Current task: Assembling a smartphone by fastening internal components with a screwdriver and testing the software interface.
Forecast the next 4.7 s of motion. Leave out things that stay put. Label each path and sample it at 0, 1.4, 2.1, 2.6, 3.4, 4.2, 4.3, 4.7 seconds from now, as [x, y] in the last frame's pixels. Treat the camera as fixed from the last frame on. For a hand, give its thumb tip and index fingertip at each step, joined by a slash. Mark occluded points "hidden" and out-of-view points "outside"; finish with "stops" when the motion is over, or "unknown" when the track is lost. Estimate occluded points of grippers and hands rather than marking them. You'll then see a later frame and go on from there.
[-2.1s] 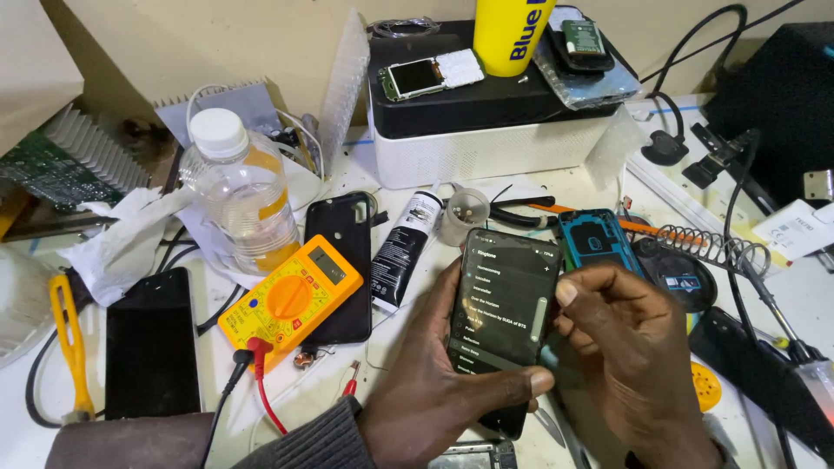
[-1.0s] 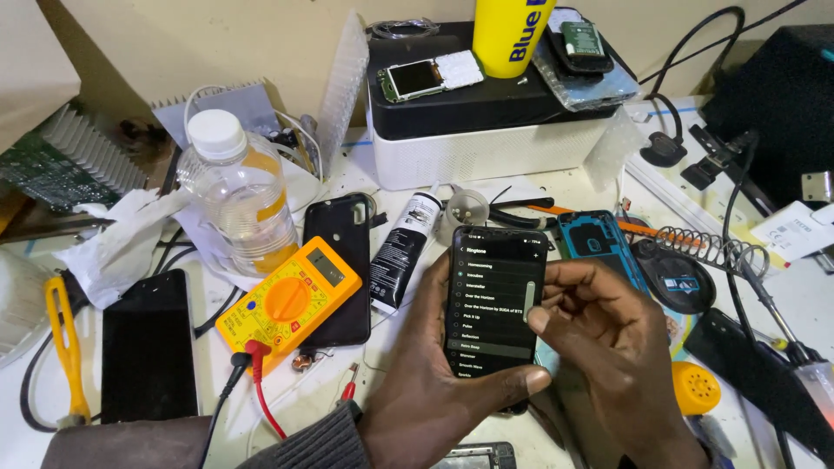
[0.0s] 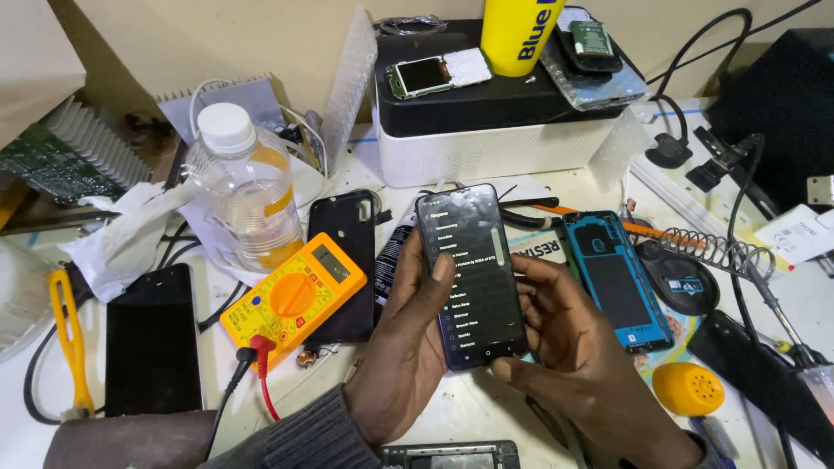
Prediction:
black smartphone with exposed battery: [470, 276] [506, 296] [514, 298] [517, 301] [512, 300] hidden hidden hidden
left hand: [445, 261]/[444, 210] [463, 278]/[511, 252] [466, 274]/[529, 252] [470, 276]/[533, 245] [461, 272]/[513, 256] unknown
right hand: [492, 364]/[501, 261] [556, 282]/[536, 279] [522, 317]/[527, 277] [536, 296]/[527, 280] [554, 284]/[528, 278] [588, 265]/[532, 264] stops

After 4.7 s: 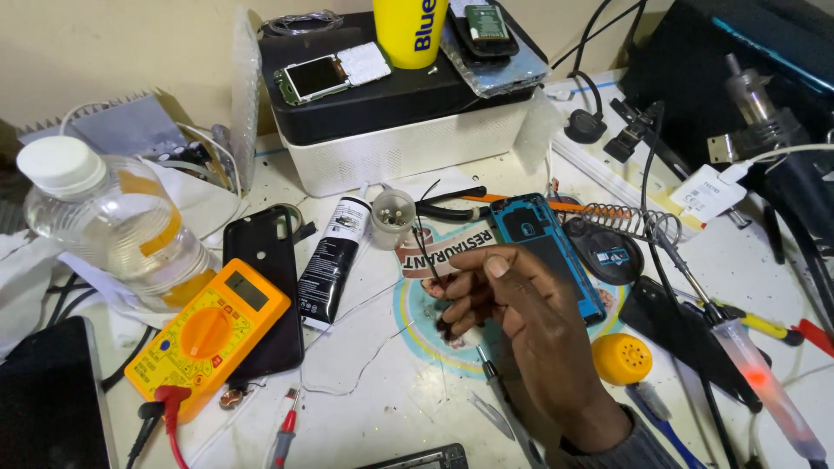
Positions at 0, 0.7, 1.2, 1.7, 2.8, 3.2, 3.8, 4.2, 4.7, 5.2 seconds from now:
black smartphone with exposed battery: hidden [380, 273] [402, 292] [444, 292] [405, 384] [403, 384] [422, 361] [421, 362] [398, 365] [397, 379]
right hand: [493, 260]/[451, 265] [461, 343]/[473, 290] [444, 336]/[472, 309] [485, 308]/[520, 296] [478, 329]/[455, 281] [486, 338]/[462, 302] [475, 351]/[480, 318] [477, 353]/[478, 320] [469, 366]/[465, 334] [461, 376]/[459, 336]

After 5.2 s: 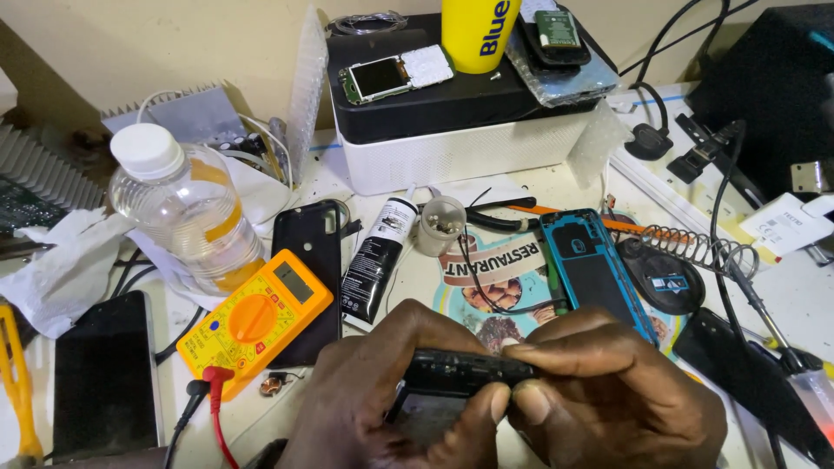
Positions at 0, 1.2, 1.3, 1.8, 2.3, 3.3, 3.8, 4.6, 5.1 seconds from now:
black smartphone with exposed battery: [453, 391] [400, 377] [400, 373] [392, 380] [410, 388] stops
green-handled screwdriver: [554, 276] [554, 276] [554, 276] [554, 276] [554, 276] [553, 334] [587, 370] [767, 443] [680, 396]
left hand: [503, 388]/[487, 362] [424, 284]/[417, 277] [426, 274]/[422, 270] [416, 276]/[443, 277] [433, 290]/[469, 311] [430, 291]/[479, 319] [440, 299]/[462, 308] [449, 298]/[472, 308] [452, 310]/[464, 322]
right hand: [519, 395]/[518, 353] [501, 352]/[478, 328] [497, 354]/[470, 343] [526, 443]/outside outside [581, 430]/[578, 413] [606, 427]/[591, 364] [691, 390]/[717, 387] [649, 380]/[675, 344]

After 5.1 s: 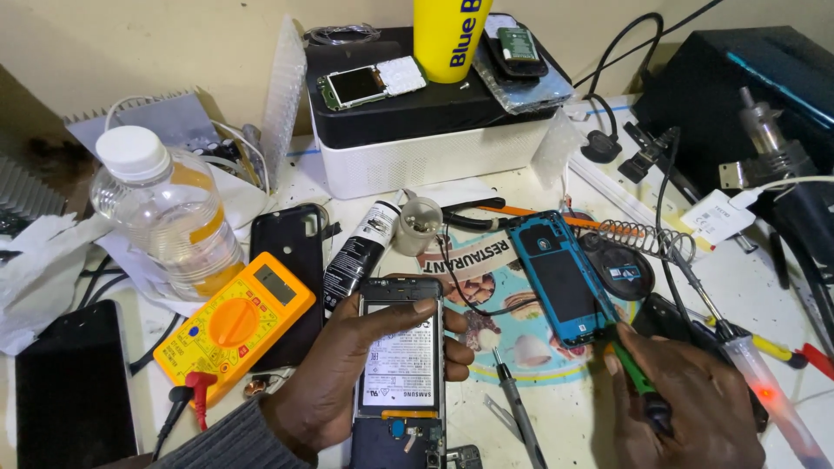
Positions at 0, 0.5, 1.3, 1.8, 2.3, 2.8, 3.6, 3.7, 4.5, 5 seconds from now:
black smartphone with exposed battery: [400, 378] [399, 378] [399, 391] [399, 386] [404, 389] [407, 387] [407, 395] [413, 392] [410, 399] [405, 393]
green-handled screwdriver: [635, 371] [638, 390] [601, 393] [591, 407] [612, 372] [569, 348] [533, 292] [530, 292] [523, 286] [595, 279]
left hand: [431, 301]/[442, 313] [436, 328]/[457, 291] [449, 354]/[463, 320] [451, 349]/[463, 321] [440, 311]/[472, 303] [443, 309]/[464, 309] [426, 310]/[467, 303] [411, 314]/[438, 310] [429, 312]/[465, 325] [423, 306]/[463, 319]
right hand: [607, 356]/[627, 323] [605, 383]/[615, 340] [606, 401]/[569, 360] [576, 419]/[564, 371] [582, 375]/[591, 345] [537, 332]/[553, 323] [501, 294]/[569, 301] [498, 309]/[521, 277] [539, 305]/[519, 293] [627, 277]/[630, 270]

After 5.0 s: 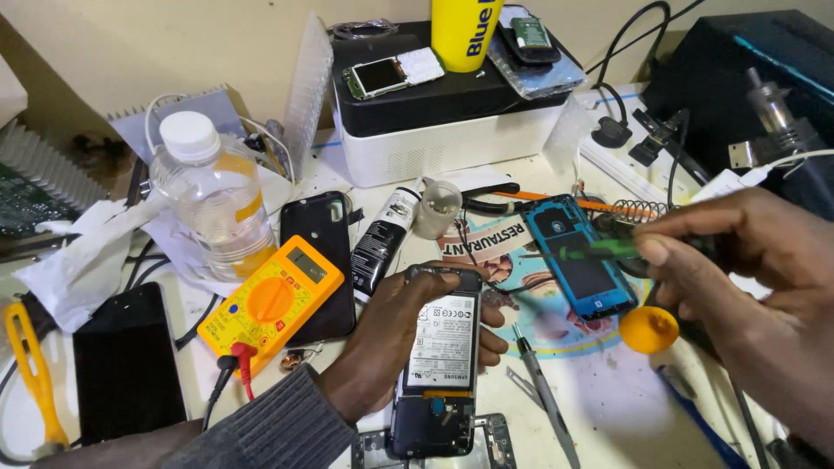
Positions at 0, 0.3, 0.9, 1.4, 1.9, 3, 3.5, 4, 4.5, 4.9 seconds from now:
green-handled screwdriver: [615, 249] [746, 338] [692, 350] [697, 358] [604, 351] [592, 361] [596, 346] [547, 257] [531, 253] [517, 241]
left hand: [453, 278]/[489, 292] [450, 275]/[489, 292] [455, 273]/[479, 298] [475, 298]/[486, 297] [476, 312]/[486, 290] [473, 301]/[483, 272] [475, 303]/[480, 272] [480, 303]/[487, 287] [477, 305]/[481, 277] [477, 306]/[475, 280]
right hand: [648, 240]/[649, 235] [732, 309]/[752, 334] [675, 343]/[672, 324] [686, 344]/[690, 333] [630, 376]/[620, 352] [600, 367]/[592, 354] [610, 353]/[607, 332] [540, 252]/[548, 239] [523, 248]/[531, 241] [498, 249]/[503, 241]

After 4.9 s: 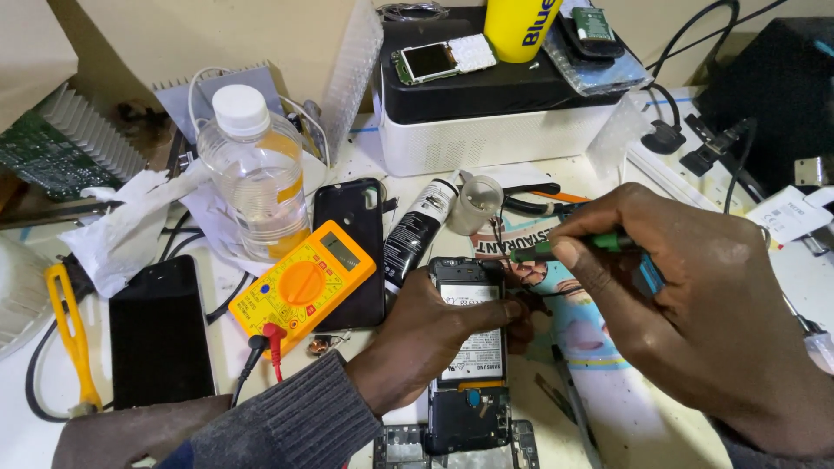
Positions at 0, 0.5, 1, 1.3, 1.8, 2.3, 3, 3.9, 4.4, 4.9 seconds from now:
green-handled screwdriver: [580, 245] [595, 245] [581, 280] [573, 281] [575, 282] [579, 289] [550, 246] [545, 248] [522, 255] [522, 257]
left hand: [524, 308]/[519, 281] [524, 305]/[523, 294] [528, 304]/[524, 288] [524, 307]/[525, 293] [524, 308]/[524, 297] [524, 307]/[525, 293] [526, 308]/[525, 286] [536, 307]/[526, 289] [532, 302]/[532, 283] [528, 302]/[528, 273]
right hand: [559, 251]/[562, 243] [590, 242]/[588, 228] [584, 287]/[592, 275] [578, 287]/[588, 275] [574, 292]/[589, 277] [572, 289]/[591, 277] [524, 262]/[545, 244] [570, 263]/[525, 249] [538, 241]/[563, 253] [544, 234]/[575, 254]

